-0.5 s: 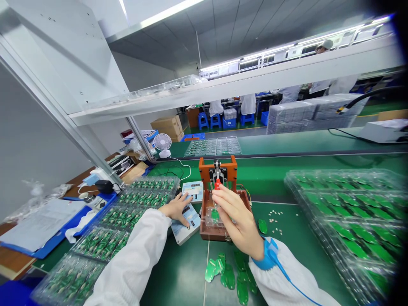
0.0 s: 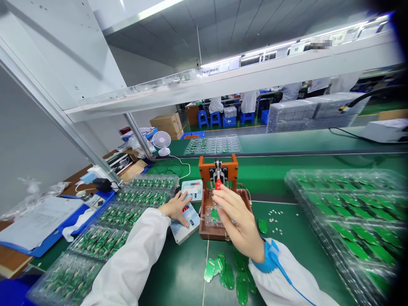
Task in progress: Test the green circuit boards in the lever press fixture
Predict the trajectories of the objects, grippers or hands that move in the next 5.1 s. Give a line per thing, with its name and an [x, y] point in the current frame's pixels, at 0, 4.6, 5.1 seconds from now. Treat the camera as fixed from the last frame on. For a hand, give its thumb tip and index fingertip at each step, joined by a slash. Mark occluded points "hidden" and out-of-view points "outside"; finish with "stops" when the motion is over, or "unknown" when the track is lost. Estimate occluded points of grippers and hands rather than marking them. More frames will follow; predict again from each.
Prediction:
red-handled press lever: [218, 184] [219, 189] [214, 138]
right hand: [223, 210]/[213, 197] [221, 201]/[212, 196] [213, 130]/[208, 134]

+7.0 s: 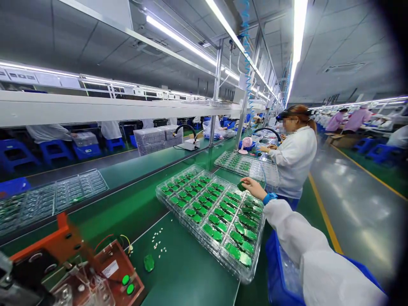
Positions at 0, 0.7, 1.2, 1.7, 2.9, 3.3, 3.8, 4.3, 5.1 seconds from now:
right hand: [237, 181]/[237, 181] [229, 180]/[232, 180] outside outside outside outside outside unknown

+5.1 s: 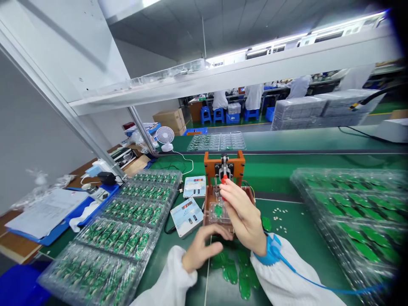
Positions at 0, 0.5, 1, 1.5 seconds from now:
left hand: [224, 249]/[228, 243] [198, 222]/[199, 190] [197, 219]/[197, 189] [192, 224]/[195, 192]

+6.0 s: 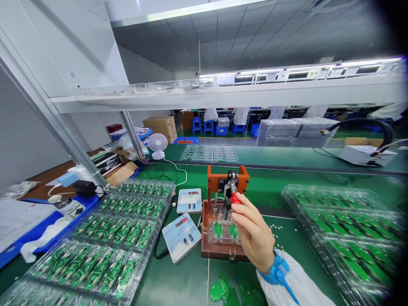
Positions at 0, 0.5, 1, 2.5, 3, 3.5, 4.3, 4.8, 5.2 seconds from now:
red-handled press lever: [235, 200] [234, 152] [230, 152] stops
green oval circuit board: [218, 229] [218, 229] [218, 229] outside hidden hidden hidden hidden hidden
green oval circuit board: [233, 231] [233, 231] [233, 231] outside hidden hidden hidden hidden hidden
green oval circuit board: [217, 292] [217, 292] hidden hidden hidden hidden [222, 292] [218, 236] [220, 234]
green oval circuit board: hidden [258, 305] [258, 305] [258, 305] [258, 305] [258, 305] outside [238, 239] [240, 237]
right hand: [236, 221]/[231, 215] [237, 139]/[225, 140] [254, 187]/[252, 181] outside outside outside outside [237, 238]/[233, 229] [236, 239]/[234, 233]

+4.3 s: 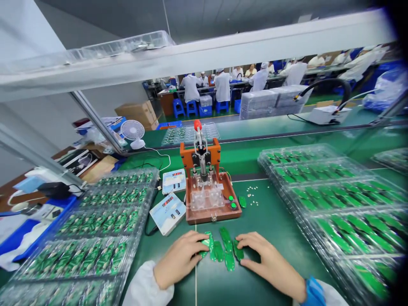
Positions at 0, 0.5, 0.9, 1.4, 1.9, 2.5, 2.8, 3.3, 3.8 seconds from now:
red-handled press lever: [198, 125] [198, 125] [198, 125] [198, 125] [198, 125] [196, 161] [201, 166] stops
green oval circuit board: [205, 247] [198, 206] [200, 203] stops
green oval circuit board: [238, 250] [214, 204] [214, 202] [212, 201] [205, 198] [205, 198] [205, 198] hidden hidden
left hand: [198, 258]/[211, 256] [199, 206]/[202, 202] [201, 209]/[202, 202] [200, 214]/[203, 207] [221, 239]/[228, 230] [222, 238]/[227, 232] [223, 237]/[229, 232] [224, 234]/[228, 232] [180, 202]/[178, 188]
right hand: [241, 259]/[238, 252] [216, 204]/[212, 197] [215, 205]/[213, 201] [215, 204]/[212, 200] [226, 142]/[225, 132] [205, 166]/[185, 152] [210, 183]/[197, 172] [208, 192]/[198, 183] [208, 192]/[198, 181]

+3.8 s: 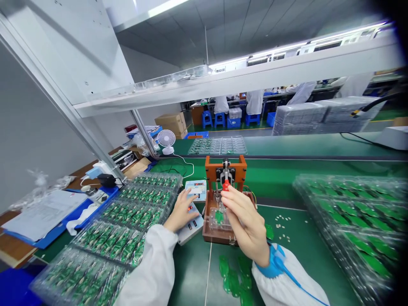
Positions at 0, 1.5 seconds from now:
left hand: [198, 213]/[198, 198] [190, 230]/[194, 197]

